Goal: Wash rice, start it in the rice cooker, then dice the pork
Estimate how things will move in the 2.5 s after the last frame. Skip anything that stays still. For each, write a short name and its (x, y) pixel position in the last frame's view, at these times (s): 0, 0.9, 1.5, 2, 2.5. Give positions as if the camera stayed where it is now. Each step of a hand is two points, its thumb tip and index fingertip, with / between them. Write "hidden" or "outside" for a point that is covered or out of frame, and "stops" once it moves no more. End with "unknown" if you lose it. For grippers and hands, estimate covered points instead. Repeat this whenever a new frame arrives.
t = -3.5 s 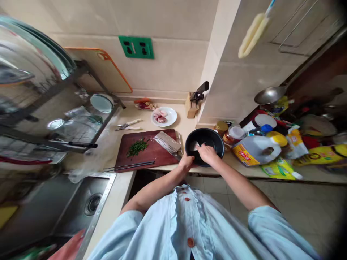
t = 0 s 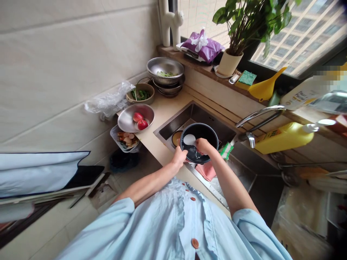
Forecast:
white rice paddle: (191, 140) (190, 146) (195, 134) (191, 147) (218, 142)
left hand: (190, 151)/(188, 142) (187, 148)/(183, 138) (185, 146)/(181, 134) (183, 145)/(180, 133) unknown
right hand: (196, 146)/(196, 145) (199, 149)/(197, 147) (202, 141)/(200, 139) (198, 150)/(197, 151) (222, 158)/(221, 149)

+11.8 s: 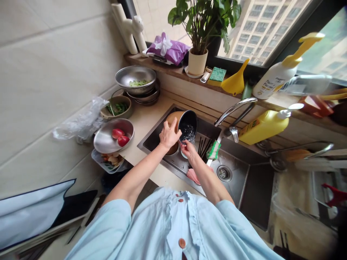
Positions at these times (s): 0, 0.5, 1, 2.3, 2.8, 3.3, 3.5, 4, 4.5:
black and gold rice cooker pot: (182, 126) (185, 101) (164, 128) (160, 134) (67, 241) outside outside hidden hidden
left hand: (180, 131)/(175, 118) (195, 134)/(196, 120) (162, 144)/(158, 139) (140, 153)/(134, 135) outside/(77, 259) outside outside unknown
right hand: (182, 138)/(181, 138) (163, 134)/(161, 129) (176, 139)/(177, 136) (184, 160)/(182, 154) unknown

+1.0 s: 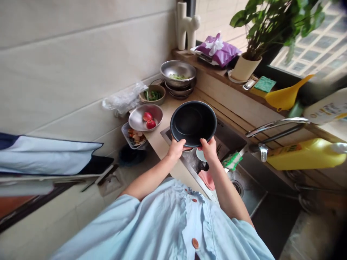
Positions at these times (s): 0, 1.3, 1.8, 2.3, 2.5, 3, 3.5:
black and gold rice cooker pot: (193, 123) (198, 126) (98, 187) outside outside outside hidden
left hand: (188, 138)/(185, 132) (172, 138)/(174, 121) (102, 213)/(100, 204) outside outside outside outside
right hand: (201, 138)/(203, 135) (207, 158)/(206, 153) unknown

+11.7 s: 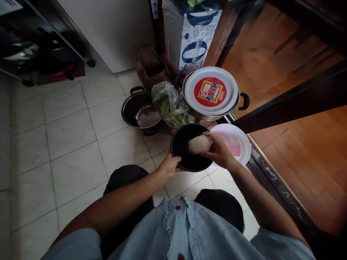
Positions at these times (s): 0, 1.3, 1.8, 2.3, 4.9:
clear plastic measuring cup: (200, 144) hidden hidden (228, 139) (222, 143)
left hand: (183, 160)/(184, 153) (181, 162)/(182, 155) (177, 163)/(178, 157) (182, 161)/(183, 153) (179, 163)/(179, 157)

